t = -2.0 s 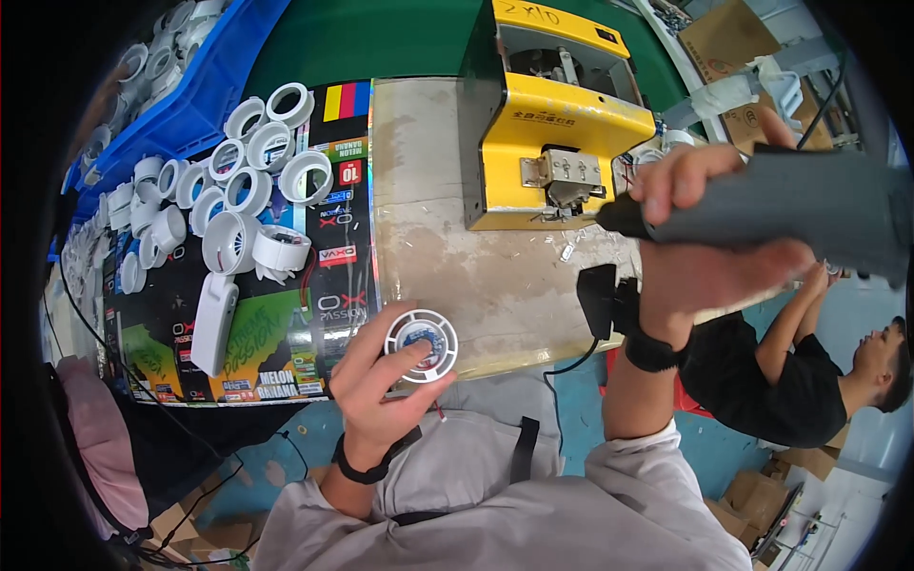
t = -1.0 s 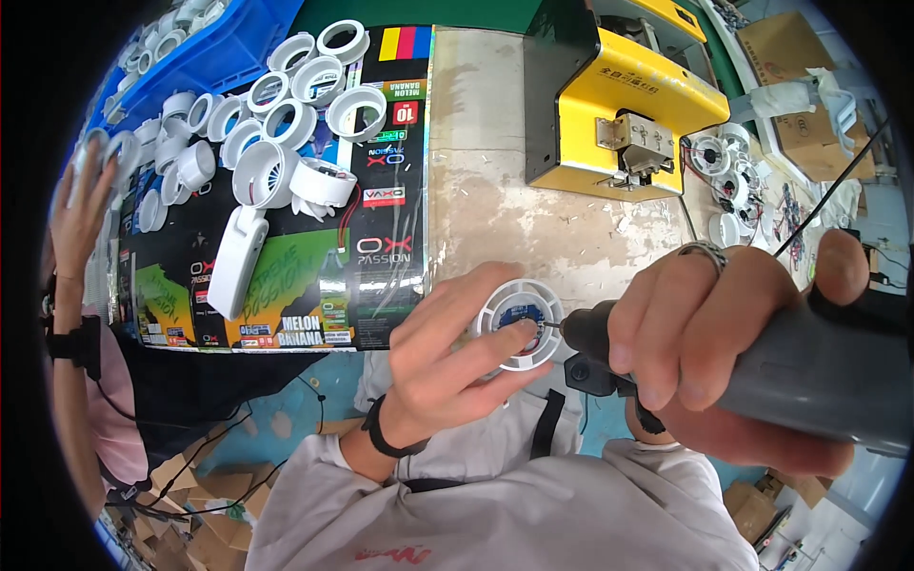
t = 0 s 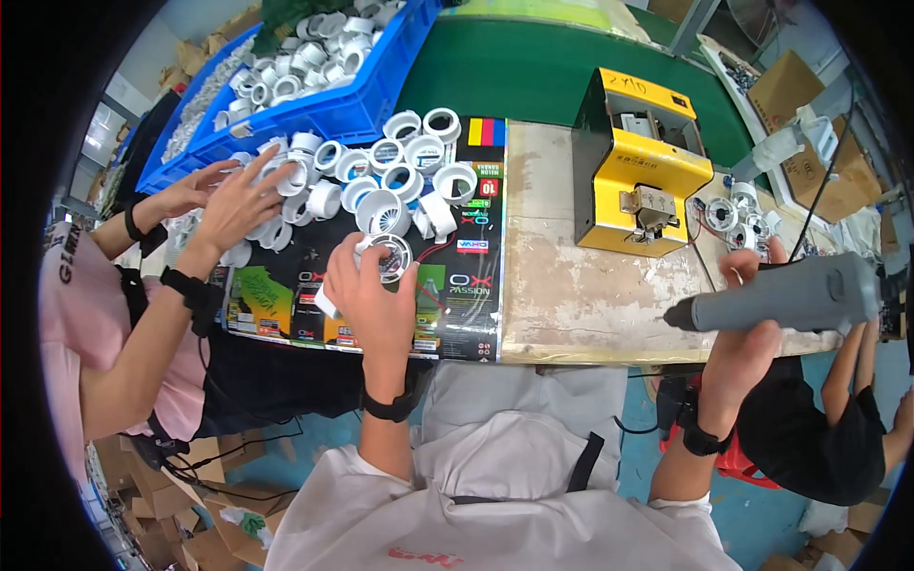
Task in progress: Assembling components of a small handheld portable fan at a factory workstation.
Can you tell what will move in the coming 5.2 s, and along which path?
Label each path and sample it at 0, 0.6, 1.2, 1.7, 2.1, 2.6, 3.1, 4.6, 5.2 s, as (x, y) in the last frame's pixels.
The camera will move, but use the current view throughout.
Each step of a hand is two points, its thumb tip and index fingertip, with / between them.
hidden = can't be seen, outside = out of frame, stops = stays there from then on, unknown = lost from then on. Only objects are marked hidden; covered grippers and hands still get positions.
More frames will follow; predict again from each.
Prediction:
gray electric screwdriver: (778, 297) (816, 256) stops
white round fan housing with circuit board: hidden hidden hidden hidden hidden hidden (658, 375) (591, 369) (605, 387)
left hand: (411, 273)/(386, 254) (479, 301)/(477, 278) (509, 340)/(500, 308) (475, 291)/(476, 265) (491, 311)/(498, 284) (500, 316)/(502, 287) (662, 427)/(649, 337) (603, 410)/(590, 333) (620, 412)/(603, 351)
right hand: (776, 343)/(763, 249) (598, 415)/(593, 408) (559, 136)/(554, 133) (632, 387)/(622, 390) (761, 250)/(760, 235) (804, 227)/(816, 206) (652, 429)/(680, 341) (630, 378)/(627, 369) (624, 373)/(618, 361)

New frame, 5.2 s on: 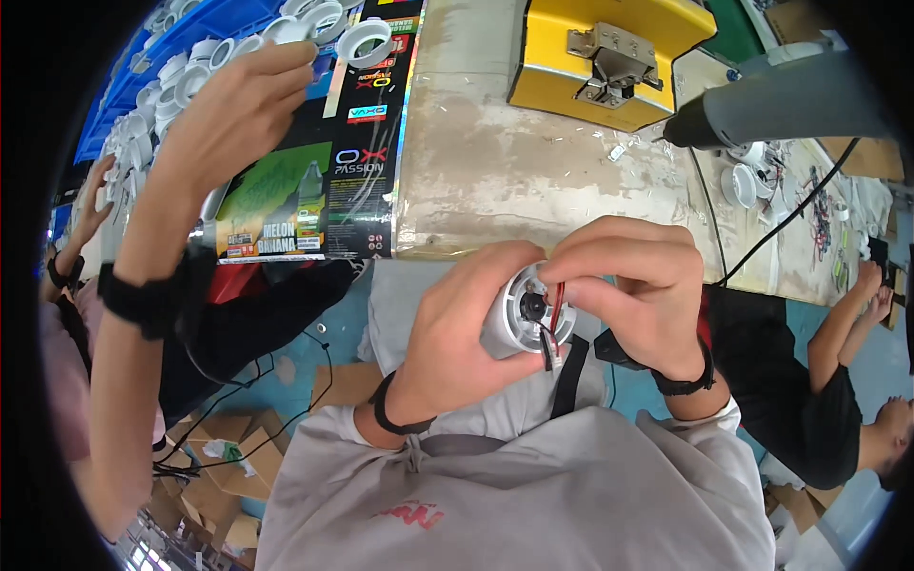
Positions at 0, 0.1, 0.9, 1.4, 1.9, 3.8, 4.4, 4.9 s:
gray electric screwdriver: (785, 103) (785, 103) (785, 103) (785, 103) (785, 103) (818, 120) (774, 23) (783, 228)
white round fan housing with circuit board: (531, 308) (528, 310) (458, 245) (517, 292) (536, 326) (531, 274) (474, 244) (497, 239)
left hand: (558, 343)/(533, 254) (553, 345)/(531, 257) (506, 299)/(491, 236) (542, 342)/(516, 235) (573, 374)/(541, 261) (547, 312)/(527, 275) (509, 289)/(481, 252) (528, 282)/(504, 244)
right hand: (559, 292)/(548, 274) (560, 295)/(549, 276) (540, 332)/(548, 325) (580, 325)/(559, 291) (556, 323)/(546, 305) (782, 112)/(817, 81) (781, 29)/outside unknown

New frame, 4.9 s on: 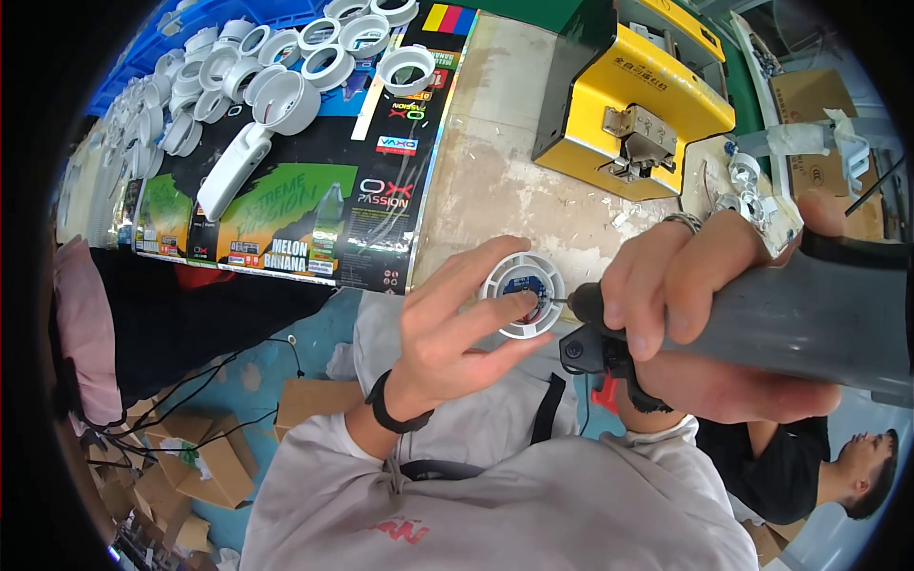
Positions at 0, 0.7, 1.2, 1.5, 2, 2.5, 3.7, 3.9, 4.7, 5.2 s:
gray electric screwdriver: (764, 317) (764, 305) (827, 274) stops
white round fan housing with circuit board: (523, 295) (529, 282) (340, 167) (363, 97) stops
white round fan housing with circuit board: hidden hidden hidden hidden (737, 223) (625, 402) (534, 342) (551, 360) (546, 367) (524, 321)
left hand: (537, 334)/(526, 300) (541, 319)/(530, 289) (358, 181)/(323, 174) (326, 189)/(275, 179) (341, 200)/(299, 182) (581, 429)/(606, 377) (542, 373)/(533, 308) (547, 376)/(555, 318) (552, 391)/(556, 330) (533, 368)/(535, 311)
right hand: (842, 429)/(822, 145) (760, 400)/(704, 193) (735, 206)/(747, 185) (740, 210)/(754, 187) (735, 230)/(749, 214) (640, 405)/(663, 353) (586, 388)/(582, 368) (592, 372)/(595, 350) (569, 339)/(567, 328) (578, 349)/(591, 325)

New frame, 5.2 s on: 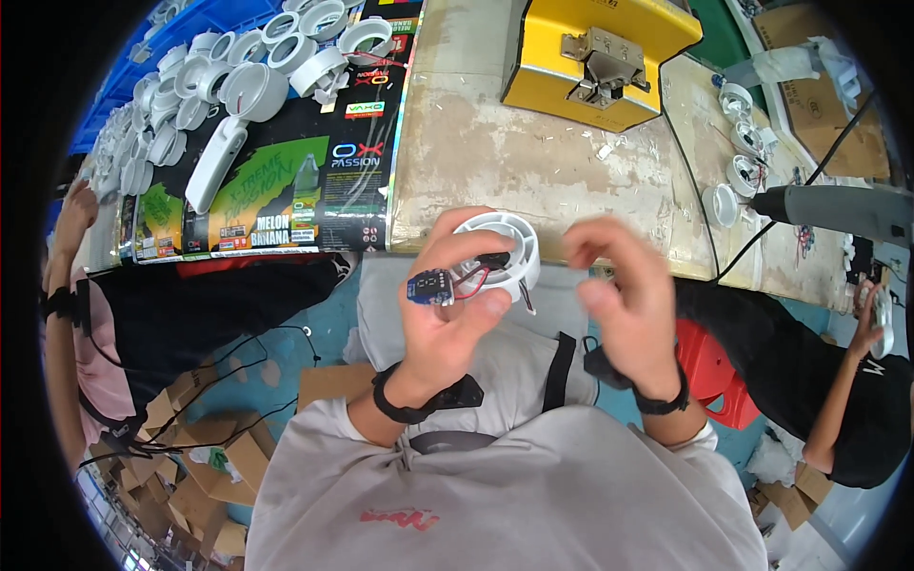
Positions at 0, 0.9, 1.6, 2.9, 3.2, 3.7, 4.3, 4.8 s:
white round fan housing with circuit board: (496, 257) (522, 304) (498, 303) (522, 325) (524, 313) (520, 304) (525, 296) (528, 268)
left hand: (512, 306)/(509, 246) (536, 360)/(524, 244) (535, 363)/(511, 241) (553, 375)/(537, 261) (553, 348)/(538, 260) (550, 342)/(529, 306) (548, 334)/(533, 287) (531, 321)/(523, 278)
right hand: (561, 282)/(573, 254) (576, 337)/(566, 293) (564, 341)/(563, 308) (535, 352)/(535, 301) (533, 332)/(537, 286) (531, 329)/(531, 287) (535, 324)/(537, 285) (821, 249)/(870, 221)

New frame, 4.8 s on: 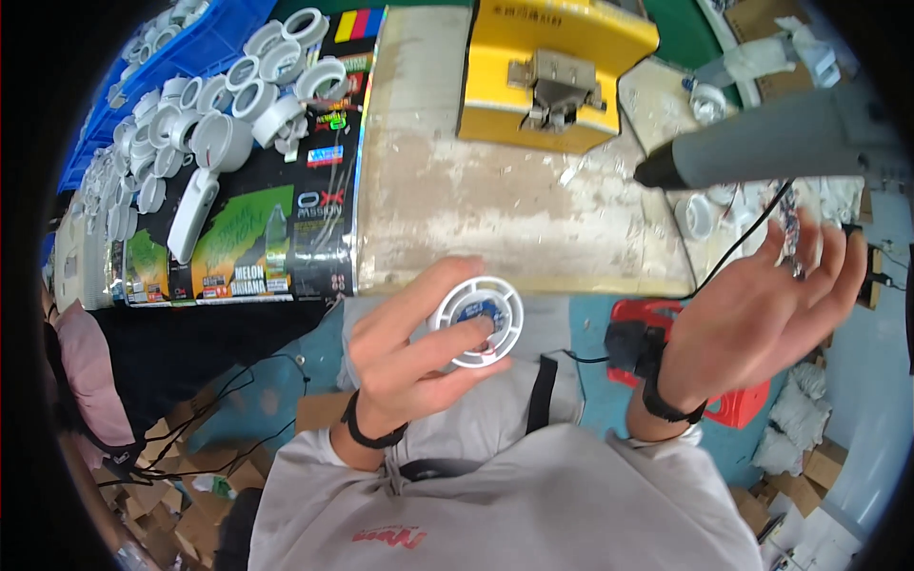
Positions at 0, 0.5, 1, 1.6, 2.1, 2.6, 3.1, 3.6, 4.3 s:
gray electric screwdriver: (778, 140) (764, 78) (774, 174) (727, 285) (783, 206) (770, 94) stops
white round fan housing with circuit board: (477, 321) (447, 299) (440, 278) (445, 302) (455, 262) (213, 191) (228, 166) (211, 202) (211, 202)
white round fan housing with circuit board: hidden hidden hidden hidden hidden (751, 183) (759, 262) (737, 423) (487, 339)
left hand: (499, 358)/(484, 321) (482, 339)/(452, 306) (481, 319)/(455, 279) (489, 338)/(463, 301) (477, 300)/(461, 269) (237, 186)/(204, 188) (244, 174)/(206, 169) (453, 376)/(419, 321) (496, 369)/(458, 286)
right hand: (794, 278)/(854, 234) (805, 84)/outside unknown

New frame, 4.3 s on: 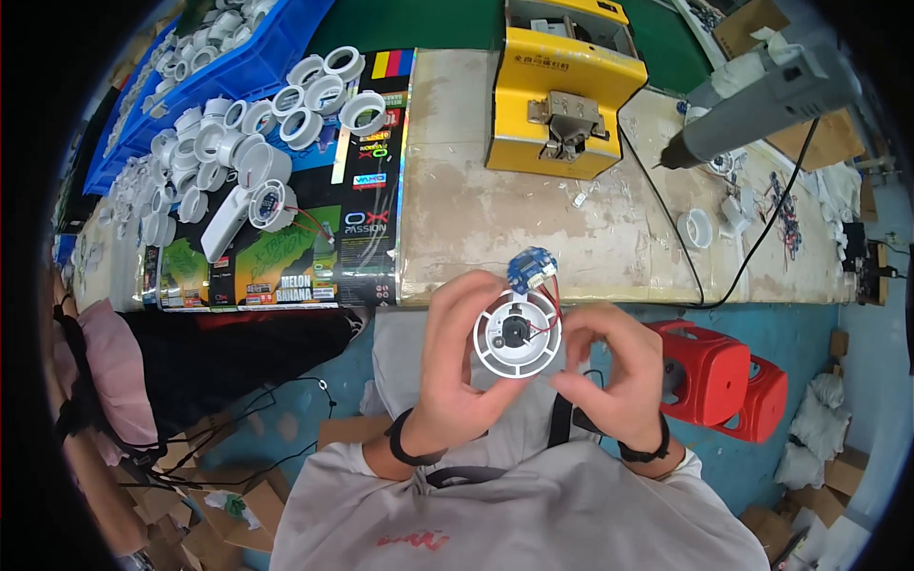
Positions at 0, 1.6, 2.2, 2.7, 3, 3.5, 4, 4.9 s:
white round fan housing with circuit board: (517, 333) (500, 328) (495, 321) (475, 308) (484, 315) (500, 336) (501, 341) (518, 350)
left hand: (524, 364)/(493, 284) (521, 357)/(495, 281) (518, 350)/(514, 304) (486, 351)/(458, 270) (494, 369)/(471, 268) (505, 389)/(503, 284) (534, 383)/(506, 291) (540, 390)/(519, 301)
right hand: (545, 379)/(564, 330) (539, 309)/(545, 293) (529, 324)/(526, 297) (530, 349)/(533, 352) (525, 370)/(523, 362) (557, 341)/(545, 315) (539, 366)/(533, 339) (528, 371)/(521, 336)

